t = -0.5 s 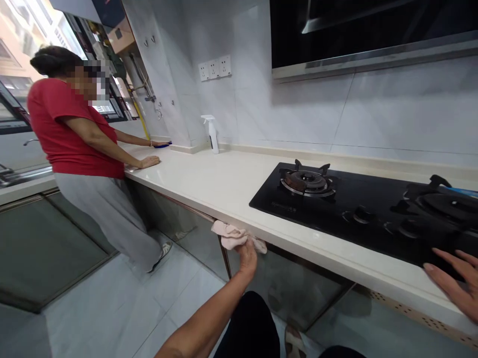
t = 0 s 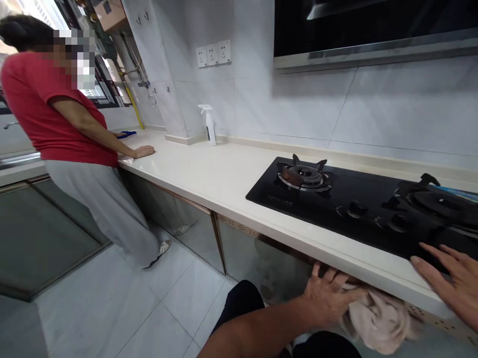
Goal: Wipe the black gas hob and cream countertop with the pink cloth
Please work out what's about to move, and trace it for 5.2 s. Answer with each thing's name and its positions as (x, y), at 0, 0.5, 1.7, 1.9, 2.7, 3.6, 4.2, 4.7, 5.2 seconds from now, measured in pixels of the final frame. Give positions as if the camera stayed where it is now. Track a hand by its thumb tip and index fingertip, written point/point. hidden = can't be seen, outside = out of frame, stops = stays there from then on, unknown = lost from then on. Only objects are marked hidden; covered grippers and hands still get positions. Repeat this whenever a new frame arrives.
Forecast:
pink cloth: (377, 320) (325, 298) outside outside (297, 318) outside (318, 269) outside outside
left hand: (350, 311)/(364, 299) (312, 279)/(312, 277) (277, 304)/(280, 302) (311, 316)/(313, 310) (305, 304)/(301, 301) outside (298, 206)/(294, 203) stops

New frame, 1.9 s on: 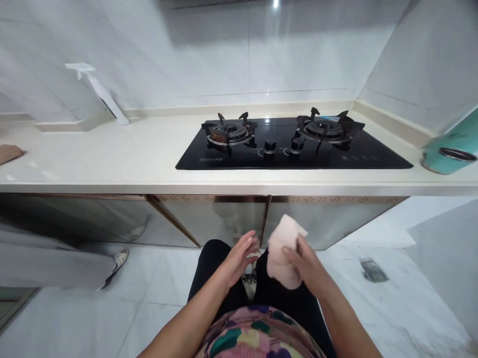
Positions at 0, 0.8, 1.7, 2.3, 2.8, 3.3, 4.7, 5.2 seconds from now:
pink cloth: (285, 251) (246, 245) (284, 258) (256, 206) (379, 206) (390, 210) hidden (285, 207)
left hand: (250, 238)/(255, 234) (248, 234)/(248, 234) (288, 260)/(293, 244) (224, 162)/(222, 162) (222, 164)/(220, 162) (222, 164)/(221, 162) stops
right hand: (285, 243)/(281, 233) (316, 254)/(304, 250) unknown

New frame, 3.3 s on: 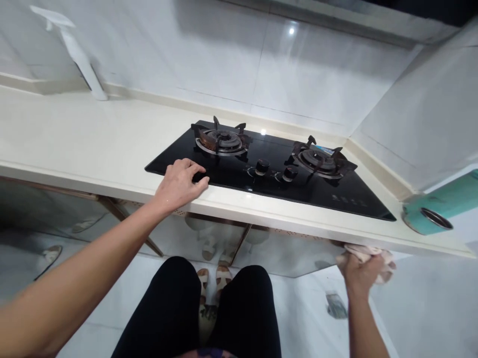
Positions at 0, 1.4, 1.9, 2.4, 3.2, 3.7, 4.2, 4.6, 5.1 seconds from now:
pink cloth: (367, 260) hidden (266, 238) (152, 215) (308, 243) (233, 229) (141, 215) (196, 231) (259, 248)

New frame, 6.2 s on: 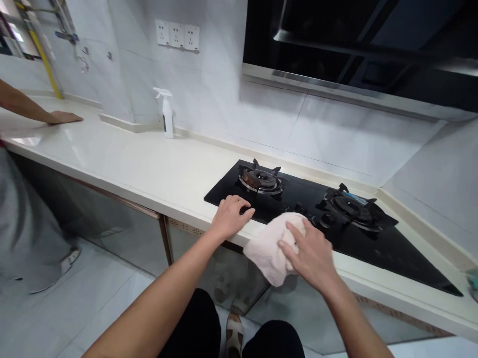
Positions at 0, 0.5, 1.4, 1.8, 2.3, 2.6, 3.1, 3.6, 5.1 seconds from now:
pink cloth: (275, 248) (256, 244) (270, 347) (266, 335) (270, 329) (260, 228) (251, 222) (265, 206) (290, 242)
left hand: (252, 210)/(250, 209) (258, 221)/(250, 211) (260, 298)/(271, 295) (248, 327)/(239, 290) (242, 300)/(243, 273) (244, 190)/(237, 170) (278, 237)/(271, 212) (289, 205)/(285, 198) (315, 273)/(316, 245)
right hand: (281, 240)/(286, 224) (271, 229)/(262, 221) (303, 325)/(272, 308) (299, 336)/(283, 316) (311, 311)/(297, 296) (301, 206)/(291, 207) (341, 234)/(336, 231) (340, 243)/(340, 233) unknown

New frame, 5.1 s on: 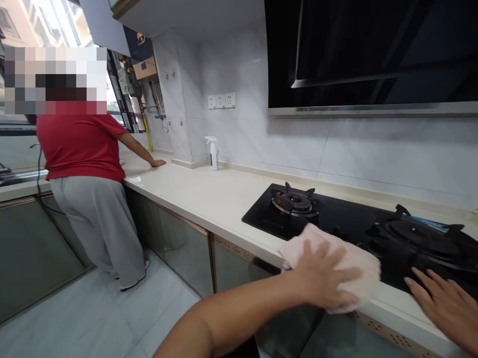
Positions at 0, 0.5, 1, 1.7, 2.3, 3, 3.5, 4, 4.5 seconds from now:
pink cloth: (331, 266) (285, 243) (280, 239) (397, 292) (415, 274) (401, 250) (474, 315) (400, 209) (350, 205)
left hand: (365, 306)/(365, 273) (298, 271)/(302, 239) (289, 265)/(293, 234) (354, 284)/(357, 256) (307, 258)/(306, 235) (302, 258)/(306, 235) (302, 254)/(305, 234) (302, 257)/(305, 234) (303, 263)/(305, 236)

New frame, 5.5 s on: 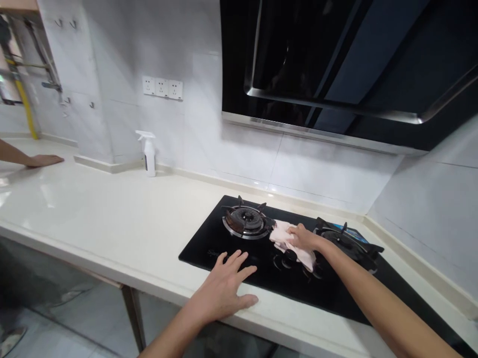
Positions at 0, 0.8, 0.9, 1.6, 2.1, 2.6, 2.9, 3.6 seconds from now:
pink cloth: (292, 242) (304, 244) (306, 244) (331, 275) (388, 297) (387, 270) (392, 282) (304, 300)
left hand: (253, 302)/(257, 269) (250, 289)/(253, 265) (250, 287)/(252, 264) (250, 284)/(252, 261) (251, 284)/(252, 261) (249, 283)/(251, 261) (251, 284)/(253, 262) (252, 279)/(253, 255)
right hand: (286, 241)/(287, 236) (309, 242)/(305, 238) (312, 238)/(309, 234) (330, 269)/(325, 257) (401, 296)/(393, 286) (399, 271)/(393, 261) (403, 282)/(396, 271) (305, 316)/(299, 295)

